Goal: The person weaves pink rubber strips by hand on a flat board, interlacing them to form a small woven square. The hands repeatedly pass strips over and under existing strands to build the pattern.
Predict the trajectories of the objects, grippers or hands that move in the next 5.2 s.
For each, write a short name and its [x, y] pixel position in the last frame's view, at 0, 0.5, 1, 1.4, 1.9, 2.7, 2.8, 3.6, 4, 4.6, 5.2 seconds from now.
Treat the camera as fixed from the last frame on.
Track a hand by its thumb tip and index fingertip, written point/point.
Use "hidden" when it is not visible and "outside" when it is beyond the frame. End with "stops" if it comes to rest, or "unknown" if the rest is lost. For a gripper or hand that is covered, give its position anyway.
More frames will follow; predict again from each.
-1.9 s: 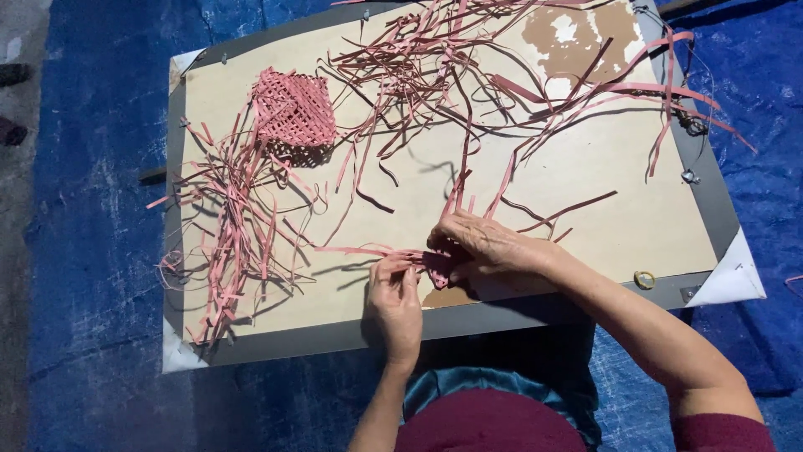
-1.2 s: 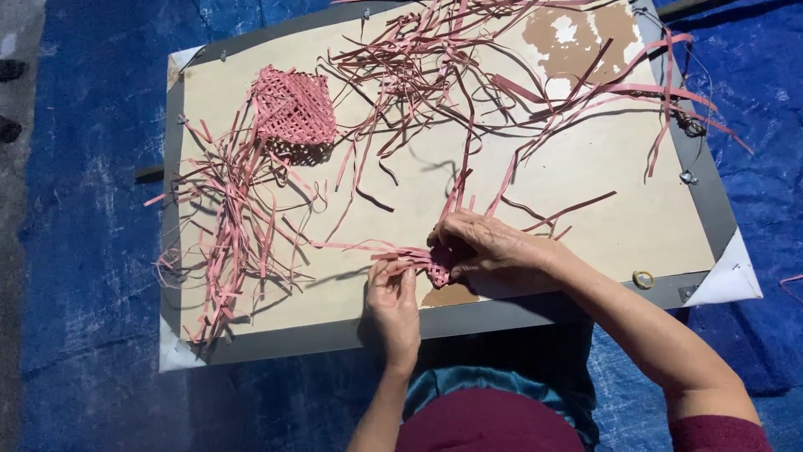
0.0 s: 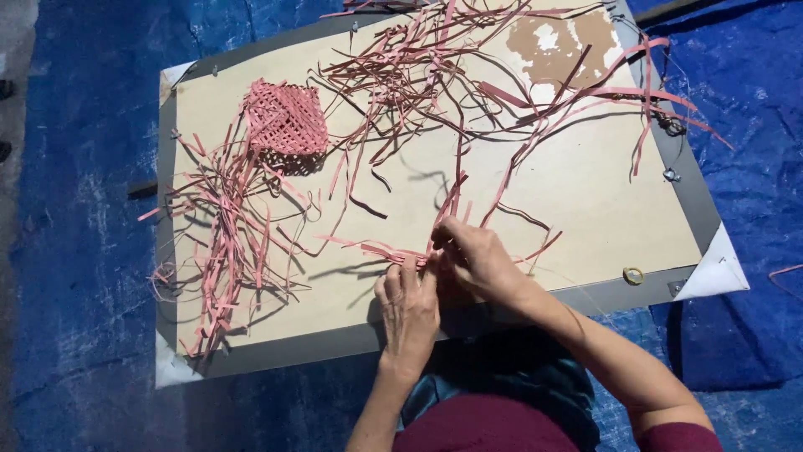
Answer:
left hand: [429, 288]/[434, 257] [395, 276]/[381, 254] [402, 262]/[370, 233] [432, 267]/[427, 230] [399, 268]/[402, 267] [408, 261]/[412, 234] [417, 254]/[417, 229] [426, 270]/[429, 270] [414, 264]/[423, 262] [428, 271]/[410, 262] [407, 271]/[380, 241]
right hand: [443, 250]/[434, 242] [448, 263]/[448, 254] [452, 257]/[443, 240] [438, 262]/[437, 256] [432, 264]/[431, 250] [435, 262]/[436, 258] [436, 263]/[437, 259] [437, 267]/[435, 263] [433, 265]/[436, 259] [443, 257]/[430, 257] [437, 277]/[433, 266]

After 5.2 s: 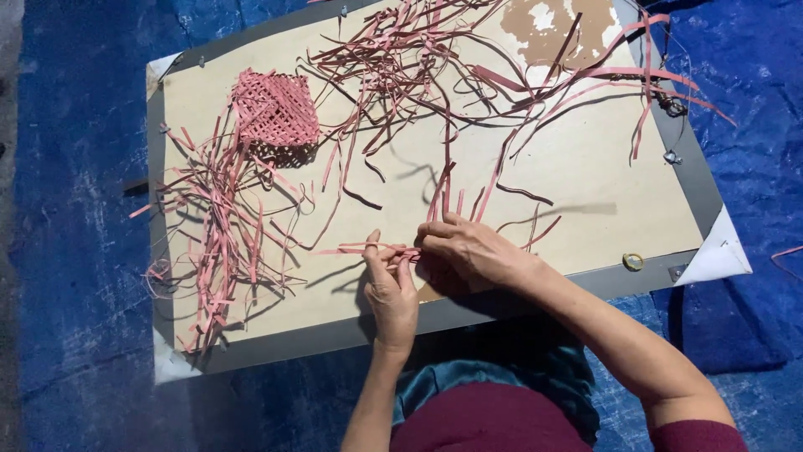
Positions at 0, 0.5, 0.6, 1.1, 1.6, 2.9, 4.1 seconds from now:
left hand: [402, 262]/[374, 232] [391, 260]/[381, 258] [401, 254]/[396, 252] [407, 285]/[392, 268] [412, 257]/[404, 242] [417, 245]/[415, 248] [424, 263]/[423, 259]
right hand: [433, 268]/[429, 256] [438, 265]/[429, 252] [441, 260]/[423, 257] [434, 262]/[425, 259] [436, 250]/[425, 251] [435, 247]/[431, 241] [439, 240]/[438, 238]

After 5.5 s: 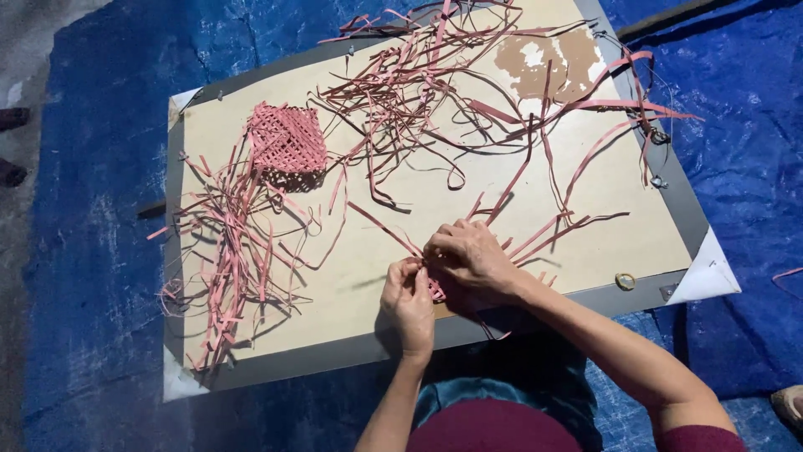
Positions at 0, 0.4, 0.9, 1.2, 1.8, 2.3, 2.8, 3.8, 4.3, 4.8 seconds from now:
left hand: [424, 266]/[419, 268] [417, 273]/[419, 274] [416, 271]/[415, 275] [421, 274]/[420, 273] [424, 290]/[417, 275] [419, 285]/[415, 274] [425, 275]/[406, 274] [435, 296]/[425, 250] [437, 294]/[423, 247] [439, 290]/[425, 275]
right hand: [435, 266]/[432, 259] [418, 264]/[424, 258] [424, 267]/[427, 262] [436, 277]/[439, 277] [428, 254]/[434, 256] [431, 253]/[434, 246] [433, 262]/[438, 252] [432, 256]/[435, 255] [439, 256]/[441, 248] [439, 253]/[439, 250]

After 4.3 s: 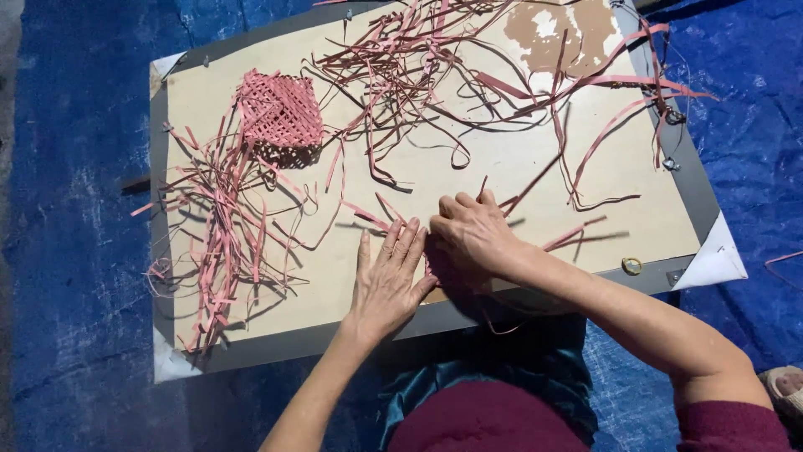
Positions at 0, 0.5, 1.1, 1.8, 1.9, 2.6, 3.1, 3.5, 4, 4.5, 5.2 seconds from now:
small pink weaving with long loose strip ends: [438, 265] [440, 264] [454, 252] [449, 253] [448, 254] [448, 253] [452, 254] [452, 256] [452, 256] [458, 252] [459, 253]
left hand: [440, 278]/[426, 229] [442, 274]/[428, 258] [462, 260]/[432, 248] [439, 258]/[451, 236] [438, 259]/[447, 241] [439, 258]/[446, 239] [439, 259]/[448, 241] [439, 258]/[450, 243] [439, 258]/[448, 241] [451, 251]/[463, 237] [450, 253]/[467, 231]
right hand: [441, 239]/[444, 230] [441, 235]/[442, 232] [495, 261]/[484, 263] [458, 260]/[462, 235] [462, 258]/[464, 238] [458, 260]/[460, 238] [470, 258]/[453, 237] [476, 255]/[453, 239] [469, 263]/[452, 240] [486, 272]/[466, 248] [474, 277]/[461, 248]

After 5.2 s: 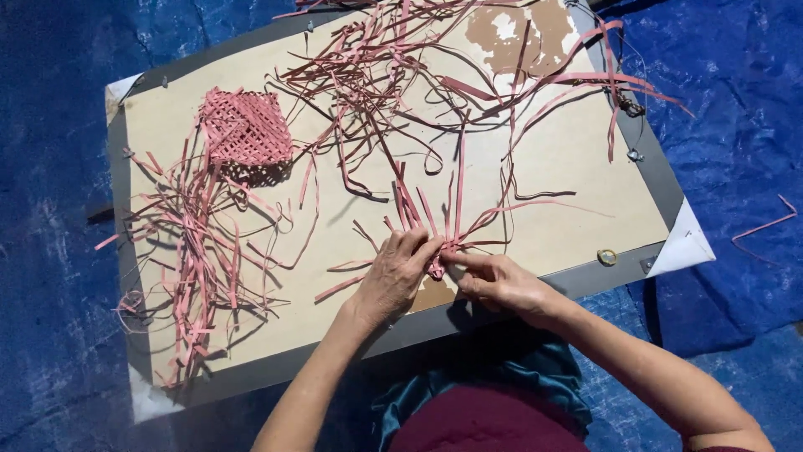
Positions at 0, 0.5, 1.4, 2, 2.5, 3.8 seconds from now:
left hand: [431, 260]/[446, 237] [428, 262]/[449, 226] [426, 266]/[456, 221] [430, 263]/[450, 230] [429, 263]/[451, 231] [424, 262]/[442, 233]
right hand: [456, 282]/[442, 255] [461, 276]/[447, 242] [462, 276]/[452, 236] [458, 294]/[452, 251] [471, 277]/[455, 261] [457, 236]/[458, 229]

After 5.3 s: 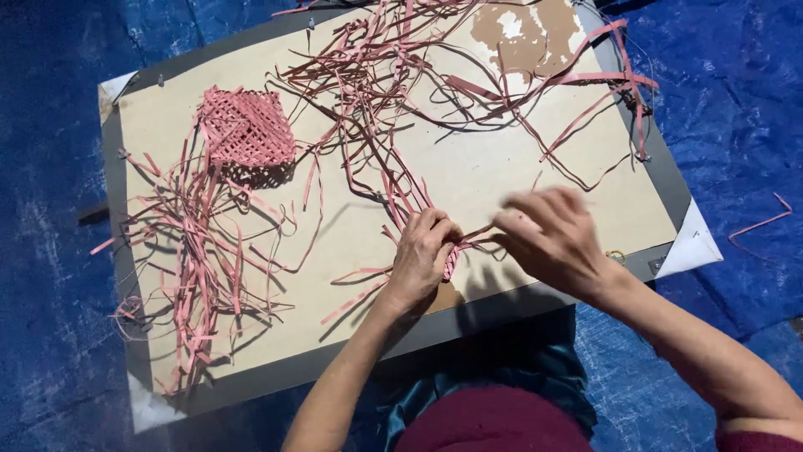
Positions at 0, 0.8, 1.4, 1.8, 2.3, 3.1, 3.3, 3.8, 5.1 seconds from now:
small pink weaving with long loose strip ends: [448, 260] [449, 258] [448, 262] [447, 261] [451, 257] [450, 257] [447, 257] [448, 254] [430, 256]
left hand: [455, 245]/[459, 239] [451, 246]/[455, 238] [455, 246]/[454, 245] [457, 243]/[457, 243] [454, 243]/[455, 242] [457, 241]/[462, 238] [454, 241]/[459, 232] [451, 240]/[454, 237] [413, 215]/[426, 202]
right hand: [493, 229]/[493, 218] [471, 233]/[475, 231] [457, 204]/[452, 198] [505, 178]/[501, 177] [484, 243]/[461, 235] [474, 252]/[472, 258] [466, 265]/[461, 267] [482, 253]/[467, 246] [459, 247]/[455, 252]

